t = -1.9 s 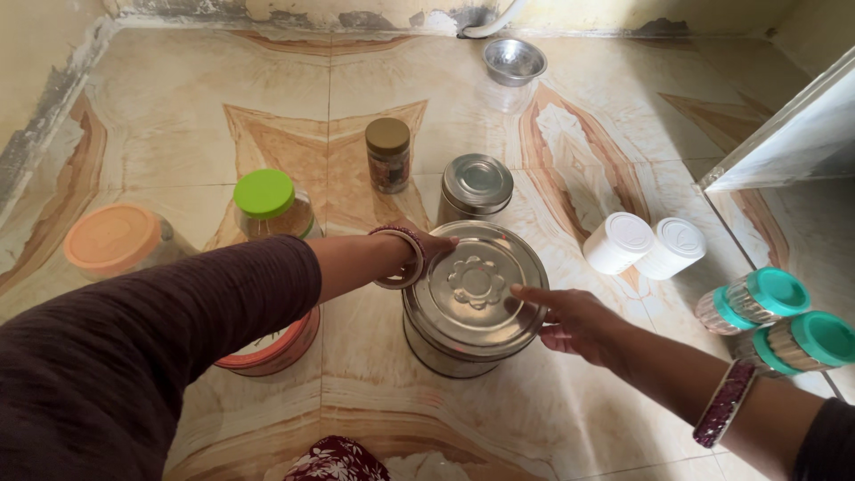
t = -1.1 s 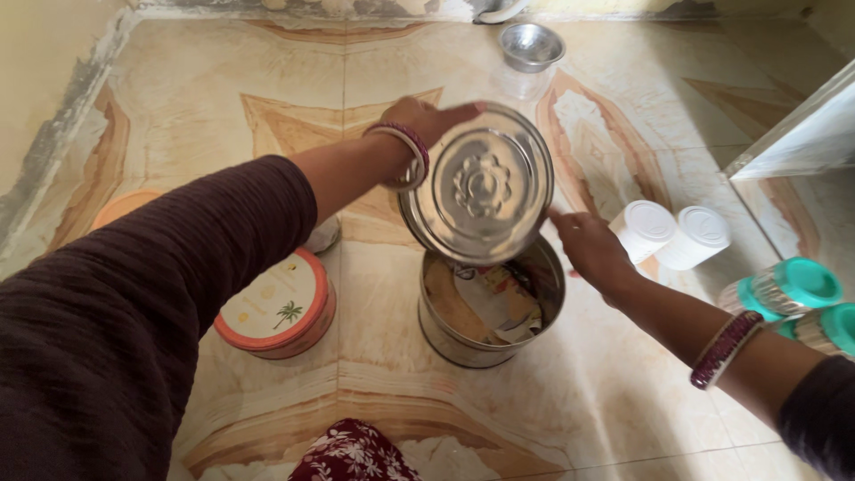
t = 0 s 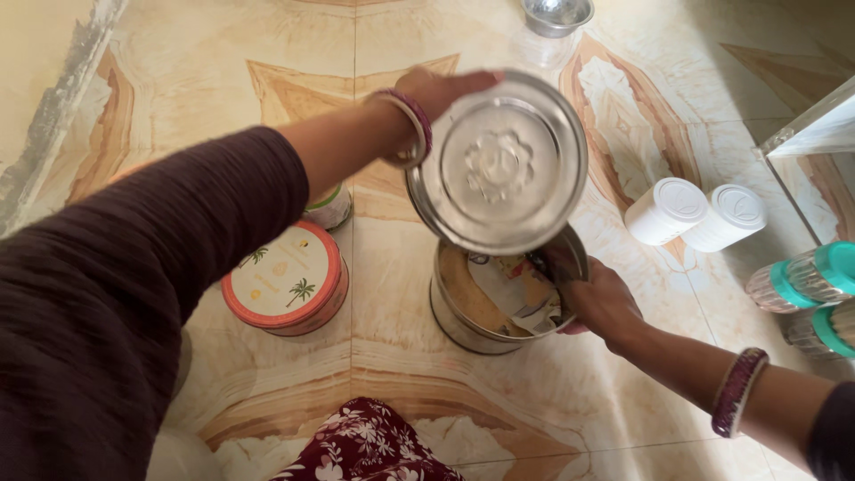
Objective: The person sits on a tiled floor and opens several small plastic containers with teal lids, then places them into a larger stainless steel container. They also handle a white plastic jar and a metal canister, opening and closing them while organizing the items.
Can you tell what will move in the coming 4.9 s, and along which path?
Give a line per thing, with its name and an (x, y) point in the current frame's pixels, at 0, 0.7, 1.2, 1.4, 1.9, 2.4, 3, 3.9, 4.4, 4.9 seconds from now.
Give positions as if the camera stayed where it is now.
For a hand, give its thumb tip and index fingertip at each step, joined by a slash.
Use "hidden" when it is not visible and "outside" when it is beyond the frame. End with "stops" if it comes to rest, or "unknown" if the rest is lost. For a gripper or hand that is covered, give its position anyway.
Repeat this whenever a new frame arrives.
large steel container: (505, 291) (478, 325) (487, 323) (491, 323) (490, 315) (488, 320) (484, 343) (497, 312) (481, 269) (465, 229)
large embossed steel lid: (497, 163) (508, 262) (499, 263) (497, 264) (493, 259) (494, 261) (494, 275) (505, 264) (484, 212) (465, 173)
small steel canister: (510, 171) (510, 171) (510, 171) (510, 171) (510, 171) (510, 171) (510, 171) (494, 180) (570, 208) (557, 291)
small steel lid: (518, 141) (518, 141) (518, 141) (518, 141) (518, 141) (518, 141) (518, 141) (504, 146) (576, 173) (575, 260)
left hand: (499, 75)/(493, 100) (512, 203)/(467, 200) (506, 223)/(474, 201) (501, 206)/(477, 208) (489, 205)/(470, 208) (495, 208)/(473, 200) (499, 304)/(495, 228) (501, 366)/(560, 300) (481, 290)/(529, 234) (450, 261)/(500, 196)
right hand: (564, 282)/(559, 271) (564, 254)/(571, 265) (524, 241)/(558, 205) (531, 217)/(538, 211) (522, 207)/(521, 210) (524, 213)/(536, 191) (522, 281)/(531, 237) (485, 186)/(510, 116) (551, 215)/(580, 139) (561, 309)/(565, 217)

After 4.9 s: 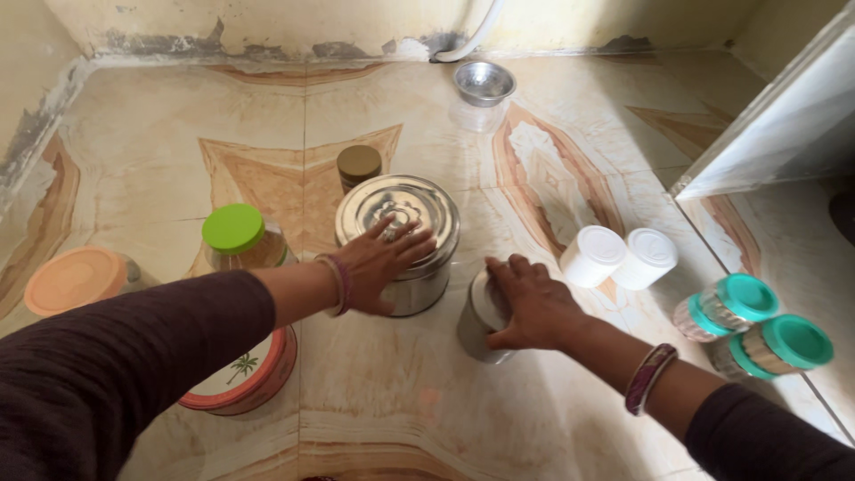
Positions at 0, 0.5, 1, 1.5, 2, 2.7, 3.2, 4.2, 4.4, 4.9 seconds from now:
small steel canister: (486, 327) (483, 358) (493, 352) (496, 352) (497, 353) (501, 355) (501, 355) (491, 341) (480, 330) (496, 334)
small steel lid: (497, 297) (494, 329) (503, 333) (510, 336) (511, 338) (514, 346) (516, 348) (511, 339) (524, 353) (607, 280)
left hand: (389, 306)/(432, 242) (504, 406)/(454, 294) (511, 398)/(479, 304) (504, 395)/(483, 303) (500, 392)/(485, 302) (497, 396)/(485, 315) (498, 397)/(487, 316) (489, 383)/(481, 300) (484, 386)/(478, 295) (487, 301)/(471, 267)
right hand: (493, 344)/(492, 257) (485, 378)/(495, 288) (495, 379)/(501, 288) (471, 316)/(504, 286) (485, 281)/(496, 285) (477, 294)/(507, 301) (482, 302)/(511, 302) (478, 299)/(509, 298) (498, 314)/(524, 330) (615, 227)/(600, 241)

